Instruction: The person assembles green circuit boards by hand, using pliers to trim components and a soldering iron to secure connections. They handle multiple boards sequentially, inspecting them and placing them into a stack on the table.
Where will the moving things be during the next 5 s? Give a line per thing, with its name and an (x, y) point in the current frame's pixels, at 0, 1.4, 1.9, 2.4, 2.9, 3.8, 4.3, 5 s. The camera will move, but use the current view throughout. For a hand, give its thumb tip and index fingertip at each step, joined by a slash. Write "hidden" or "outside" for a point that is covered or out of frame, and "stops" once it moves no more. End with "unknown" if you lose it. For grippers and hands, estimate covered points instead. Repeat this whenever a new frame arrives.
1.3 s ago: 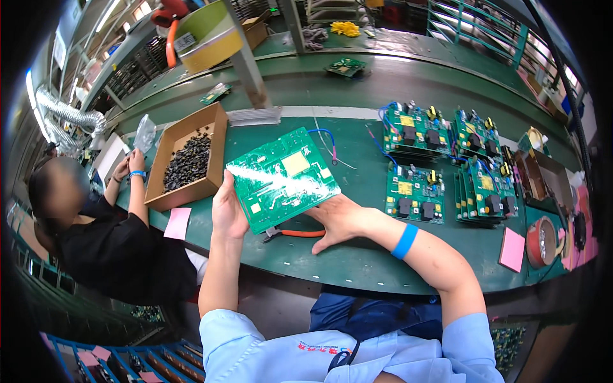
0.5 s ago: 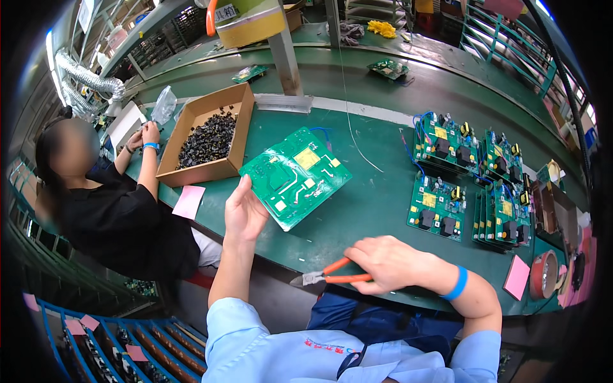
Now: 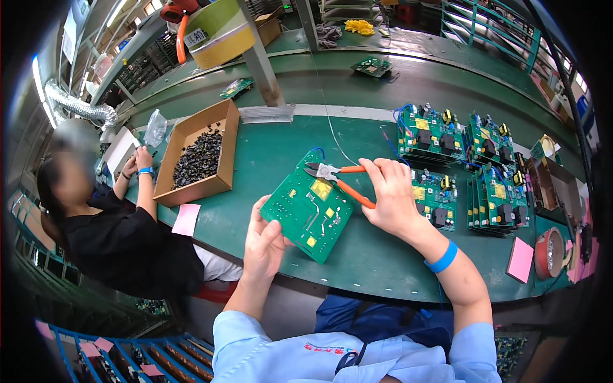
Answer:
green circuit board with blue wire: (308, 206) (294, 195) (306, 192) (323, 192) (331, 194) (343, 202) (356, 200) (426, 198)
orange-handled cutting pliers: (343, 179) (321, 234) (335, 218) stops
left hand: (274, 220)/(270, 196) (240, 197)/(262, 185) (250, 191)/(272, 181) (268, 185)/(293, 176) (277, 185)/(302, 178) (281, 188)/(309, 182) (314, 192)/(333, 192) (402, 230)/(415, 221)
right hand: (369, 200)/(367, 162) (336, 259)/(332, 225) (362, 197)/(351, 189) (373, 197)/(361, 196) (376, 213)/(367, 198) (374, 208)/(374, 203) (377, 214)/(388, 193) (461, 195)/(459, 185)

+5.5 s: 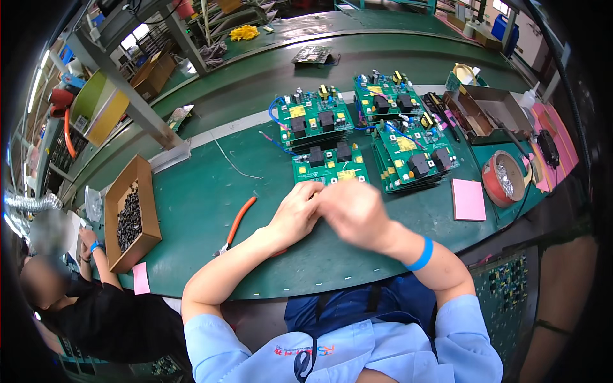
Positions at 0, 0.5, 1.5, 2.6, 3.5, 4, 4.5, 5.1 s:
green circuit board with blue wire: (313, 55) (313, 55) (327, 55) (223, 125) (287, 172) stops
left hand: (322, 215)/(328, 198) (289, 94)/(287, 85) (310, 60)/(311, 60) (182, 152)/(176, 137) (262, 201)/(271, 177) (264, 204)/(269, 180) (265, 213)/(273, 178) (264, 221)/(276, 177)
right hand: (327, 210)/(322, 202) (309, 275)/(304, 268) (293, 279)/(285, 270) (320, 160)/(281, 179) (331, 167)/(315, 147) (329, 167)/(312, 150) (332, 157)/(315, 146) unknown

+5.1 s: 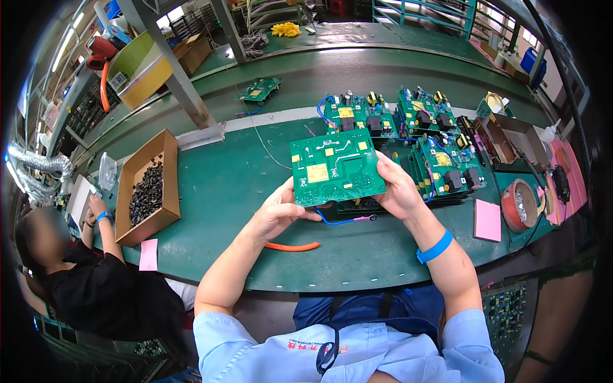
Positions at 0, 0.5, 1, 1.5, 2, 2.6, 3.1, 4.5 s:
green circuit board with blue wire: (337, 168) (337, 169) (310, 179) (346, 135) (317, 190) (322, 178) (321, 183) (336, 171)
left hand: (304, 212)/(318, 172) (291, 177)/(317, 172) (281, 179)/(302, 169) (263, 162)/(305, 190) (268, 165)/(295, 161) (302, 181)/(302, 166) (308, 183)/(306, 175) (300, 188)/(307, 176)

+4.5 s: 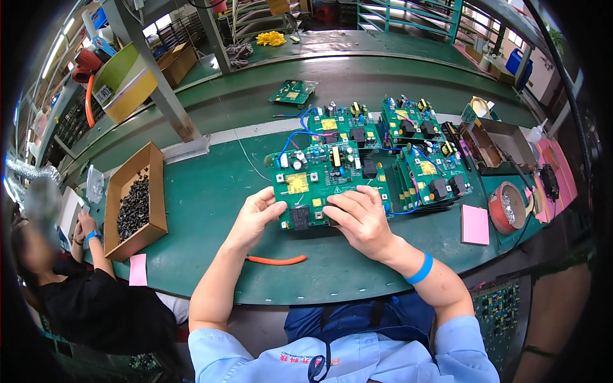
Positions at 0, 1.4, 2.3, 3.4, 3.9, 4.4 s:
green circuit board with blue wire: (319, 185) (357, 189) (356, 194) (357, 189) stops
green circuit board with blue wire: (293, 92) (293, 92) (328, 80) (268, 176) (181, 201) (158, 206)
left hand: (283, 202)/(291, 190) (279, 115)/(279, 117) (302, 94)/(299, 96) (220, 166)/(234, 166) (199, 174)/(234, 168) (184, 174)/(214, 167)
right hand: (337, 222)/(328, 210) (372, 224)/(365, 205) (366, 241)/(362, 209) (352, 230)/(353, 198) (296, 214)/(290, 195) (288, 243)/(282, 232)

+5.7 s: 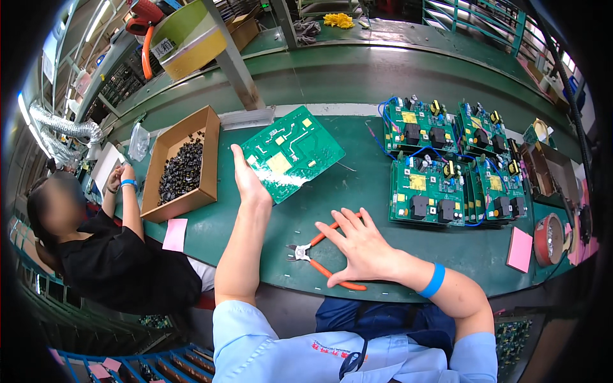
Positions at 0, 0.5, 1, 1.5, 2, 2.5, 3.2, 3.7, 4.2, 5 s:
orange-handled cutting pliers: (321, 252) (311, 242) (326, 200) (327, 201) (336, 187) (338, 184) (334, 194) (313, 249) (325, 204) (331, 219)
green circuit board with blue wire: (291, 154) (281, 151) (278, 149) (283, 152) (273, 152) (275, 159) (275, 158) (277, 154) (283, 156) (376, 135)
left hand: (234, 145)/(262, 138) (221, 144)/(250, 135) (216, 147)/(250, 132) (224, 149)/(255, 138) (212, 144)/(242, 129) (210, 150)/(247, 132) (211, 148)/(246, 132) (215, 141)/(251, 129) (216, 142)/(254, 130) (318, 183)/(320, 170)
right hand: (331, 283)/(320, 225) (334, 259)/(332, 231) (339, 229)/(342, 196) (338, 226)/(340, 197) (338, 219)/(346, 185) (340, 212)/(350, 179) (334, 224)/(340, 192) (317, 271)/(313, 237) (323, 236)/(326, 211) (427, 154)/(411, 144)

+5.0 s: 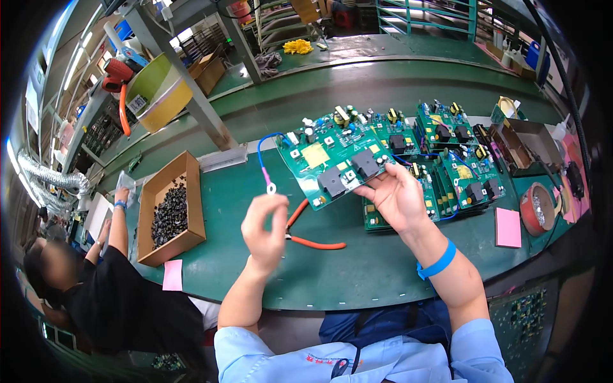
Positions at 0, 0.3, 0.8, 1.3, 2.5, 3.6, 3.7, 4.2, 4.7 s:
green circuit board with blue wire: (335, 156) (326, 161) (315, 167) (317, 172) (400, 192) stops
left hand: (290, 209)/(290, 197) (289, 199)/(295, 178) (289, 196)/(287, 182) (288, 195)/(290, 183) (328, 247)/(328, 242) (436, 341)/(450, 335) (455, 350)/(466, 342) (471, 352)/(474, 347) (499, 317)/(504, 314)
right hand: (388, 163)/(370, 157) (378, 174)/(361, 166) (367, 182)/(374, 150) (350, 203)/(336, 187) (420, 220)/(417, 196) (473, 291)/(474, 281) (489, 284)/(489, 272) (510, 286)/(509, 277) (507, 307)/(511, 295)

